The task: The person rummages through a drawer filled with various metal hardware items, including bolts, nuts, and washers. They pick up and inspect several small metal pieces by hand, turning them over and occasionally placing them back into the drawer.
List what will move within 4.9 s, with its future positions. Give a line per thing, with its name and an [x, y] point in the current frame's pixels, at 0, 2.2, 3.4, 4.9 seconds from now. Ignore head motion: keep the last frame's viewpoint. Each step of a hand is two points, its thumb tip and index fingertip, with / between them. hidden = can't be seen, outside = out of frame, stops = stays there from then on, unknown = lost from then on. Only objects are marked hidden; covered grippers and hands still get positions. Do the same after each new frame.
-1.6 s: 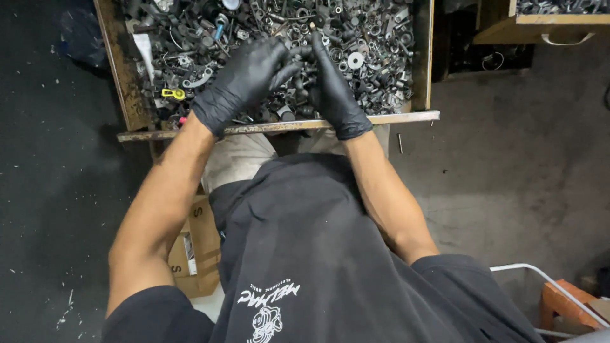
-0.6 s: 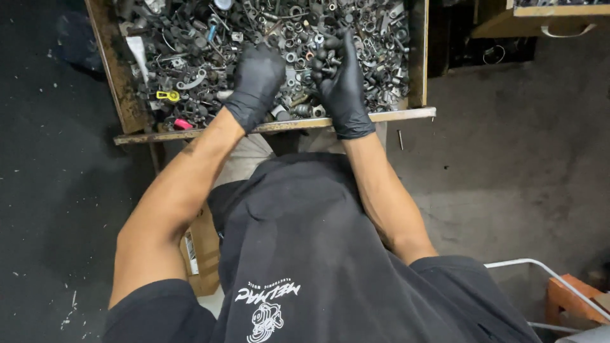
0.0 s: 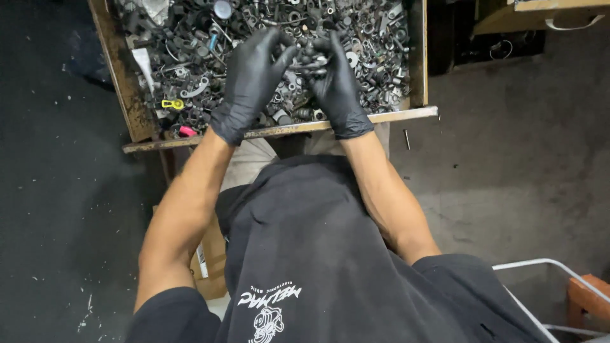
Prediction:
handful of dark bolts: [320, 67] [329, 70] [322, 67] [344, 73]
left hand: [296, 52]/[292, 49] [274, 84]/[289, 84] [266, 79]/[270, 53] [269, 112]/[271, 78]
right hand: [333, 32]/[313, 42] [339, 32]/[328, 51] [333, 34]/[317, 48] [361, 32]/[352, 54]

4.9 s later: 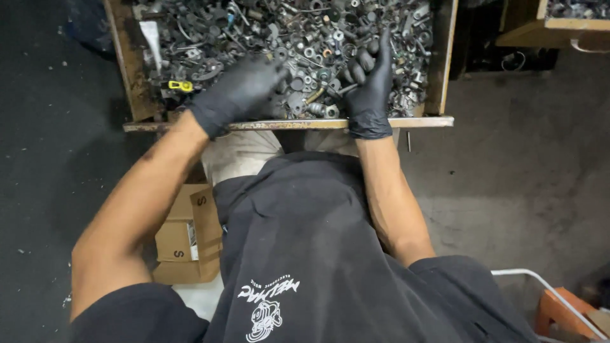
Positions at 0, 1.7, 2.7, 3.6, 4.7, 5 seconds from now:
handful of dark bolts: [362, 72] [353, 70] [344, 64] [344, 70] [368, 83] [375, 86]
long thin bolt: hidden hidden hidden hidden [336, 79] [351, 96]
left hand: [279, 104]/[285, 69] [261, 69]/[258, 61] [337, 25]/[334, 30] [272, 65]/[266, 60] [337, 70]/[339, 42] [352, 91]/[361, 34]
right hand: [386, 32]/[374, 54] [376, 28]/[365, 49] [360, 24]/[340, 23] [358, 30]/[342, 41] [377, 43]/[354, 63] [387, 44]/[366, 66]

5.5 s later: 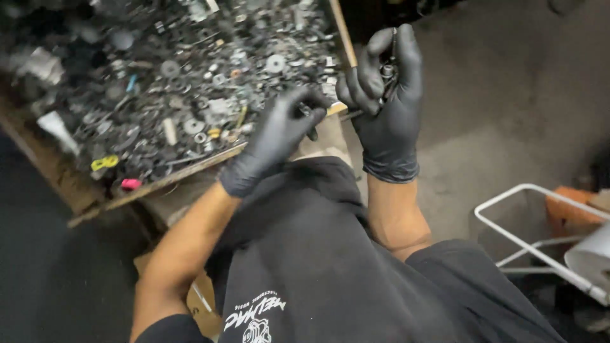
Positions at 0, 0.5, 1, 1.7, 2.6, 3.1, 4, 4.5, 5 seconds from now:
handful of dark bolts: [386, 76] [421, 82] [417, 80] [420, 87] [355, 77] [415, 5] hidden hidden hidden
long thin bolt: [307, 114] [345, 108] [324, 101] hidden hidden hidden hidden hidden hidden
left hand: [324, 110]/[328, 107] [358, 118]/[366, 96] [327, 90]/[329, 69] [371, 125]/[377, 114] [324, 108]/[317, 82] [378, 67]/[363, 35] [210, 140]/[198, 141] [195, 150]/[193, 145] [176, 152]/[141, 126]
right hand: [403, 31]/[372, 52] [445, 41]/[412, 60] [443, 43]/[426, 56] [446, 54]/[426, 70] [372, 44]/[352, 54] outside [244, 43]/[221, 32] [218, 125]/[195, 114] [177, 86]/[159, 81]

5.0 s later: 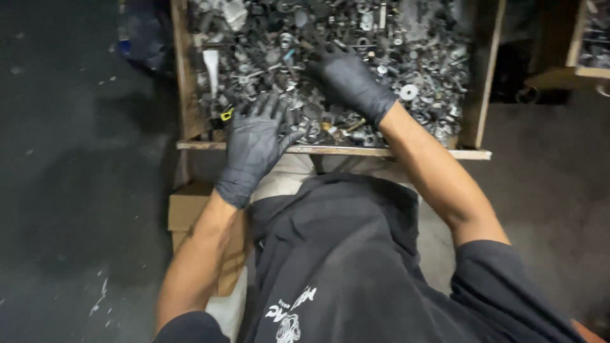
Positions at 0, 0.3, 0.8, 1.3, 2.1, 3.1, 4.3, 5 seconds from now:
left hand: [305, 131]/[287, 96] [305, 127]/[286, 95] [301, 114]/[286, 104] [326, 120]/[293, 103] [283, 102]/[284, 101] [303, 93]/[316, 89] [324, 112]/[319, 115] [309, 95]/[313, 88]
right hand: [325, 76]/[313, 65] [323, 84]/[319, 76] [314, 83]/[308, 74] [367, 51]/[356, 39] [350, 67]/[334, 61] [332, 85]/[332, 76] [381, 49]/[374, 64] [400, 41]/[395, 42]

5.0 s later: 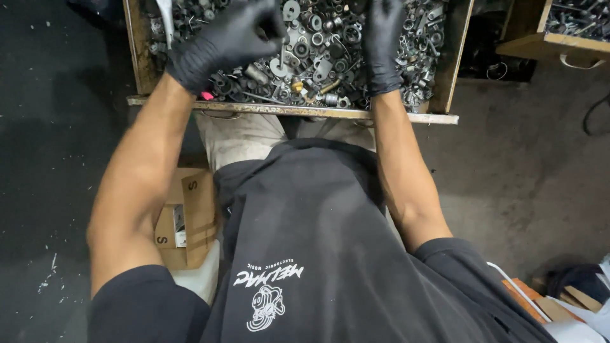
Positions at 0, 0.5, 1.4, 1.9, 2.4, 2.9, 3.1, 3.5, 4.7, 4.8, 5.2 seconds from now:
long bent metal rod: [265, 98] [265, 98] [320, 21] [355, 8] [339, 22] [335, 25] [346, 23] [345, 32] [345, 44] [338, 47] [335, 52]
left hand: [278, 44]/[282, 35] [308, 19]/outside [321, 7]/outside [305, 83]/[301, 71] [299, 69]/[298, 81] [307, 26]/[305, 3] [301, 90]/[278, 66] [352, 123]/[341, 98] [282, 45]/[273, 66] [282, 48]/[272, 64] [267, 49]/[268, 63]
right hand: outside outside/[332, 20] [336, 2]/[313, 18] outside/[350, 22] [356, 1]/[335, 29] [339, 9]/[322, 24] [350, 7]/outside [354, 13]/[347, 8] [348, 7]/[335, 22] [334, 13]/[327, 31] [324, 18]/[324, 35]

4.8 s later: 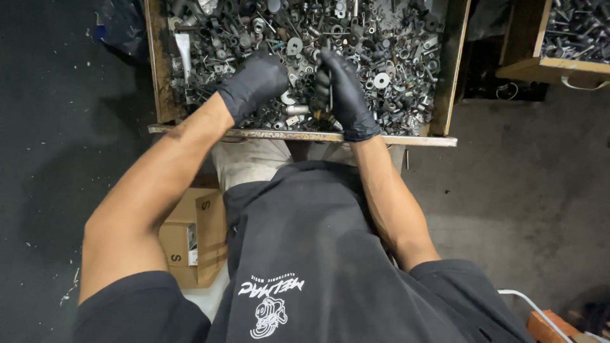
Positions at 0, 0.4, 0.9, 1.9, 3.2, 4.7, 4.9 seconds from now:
long bent metal rod: [330, 81] [326, 85] [326, 84] [362, 61] [355, 68] [351, 58] [368, 65]
left hand: [284, 81]/[276, 95] [272, 81]/[273, 94] [289, 80]/[287, 75] [344, 103]/[337, 67] [316, 72]/[299, 38] [314, 23]/[319, 26] [320, 22]/[327, 0]
right hand: [326, 51]/[320, 67] [317, 56]/[318, 70] [333, 48]/[313, 56] [384, 38]/[367, 56] [368, 38]/[353, 40] [368, 36]/[345, 50] [391, 39]/[366, 51]

